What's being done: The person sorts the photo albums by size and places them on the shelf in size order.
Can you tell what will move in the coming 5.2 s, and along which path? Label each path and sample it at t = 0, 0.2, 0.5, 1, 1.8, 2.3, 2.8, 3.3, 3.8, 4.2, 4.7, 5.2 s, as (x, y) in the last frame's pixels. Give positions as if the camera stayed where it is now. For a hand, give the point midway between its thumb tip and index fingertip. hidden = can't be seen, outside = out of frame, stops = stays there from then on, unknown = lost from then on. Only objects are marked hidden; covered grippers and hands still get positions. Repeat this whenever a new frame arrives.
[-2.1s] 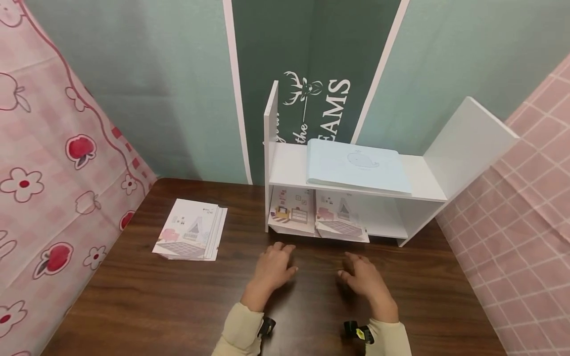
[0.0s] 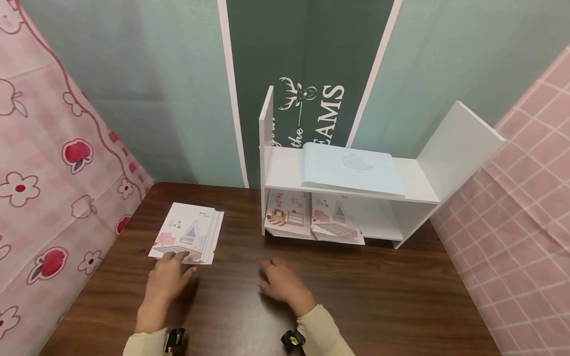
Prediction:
stack of white and pink illustrated photo albums: (187, 233) (187, 233) (187, 233) (188, 233) (188, 232) (183, 233) (186, 240) (203, 246) (210, 252) (221, 254) (231, 255) (252, 253)
left hand: (192, 265) (185, 263) (171, 258) (164, 250) (162, 252) (157, 251) (157, 264) (172, 273) (182, 280) (191, 282) (200, 286) (224, 281)
right hand: (264, 276) (254, 274) (240, 270) (224, 263) (224, 259) (224, 260) (227, 265) (229, 273) (240, 278) (251, 282) (261, 285) (284, 282)

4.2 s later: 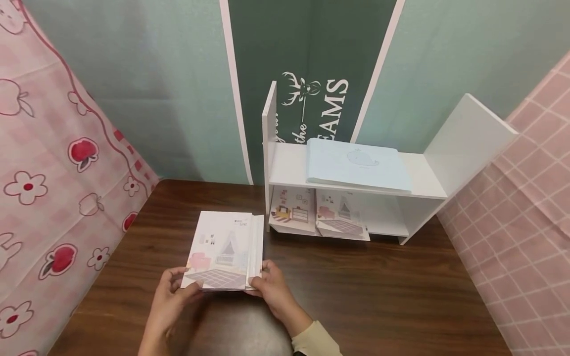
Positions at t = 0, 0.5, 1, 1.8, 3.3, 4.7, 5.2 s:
stack of white and pink illustrated photo albums: (225, 251) (235, 252) (256, 250) (288, 252) (340, 240) (379, 228) (382, 221)
left hand: (197, 279) (206, 282) (229, 278) (262, 277) (321, 264) (362, 246) (370, 246)
right hand: (255, 279) (266, 282) (289, 279) (321, 283) (374, 276) unknown

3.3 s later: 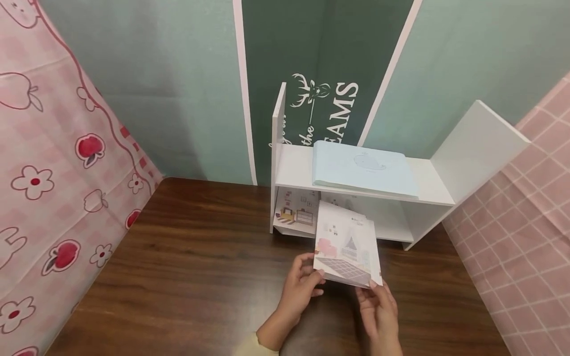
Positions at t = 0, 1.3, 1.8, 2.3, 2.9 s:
stack of white and pink illustrated photo albums: (346, 244) (385, 232) (388, 226) (388, 221) (386, 220)
left hand: (327, 267) (368, 251) (376, 250) (378, 247) (381, 245)

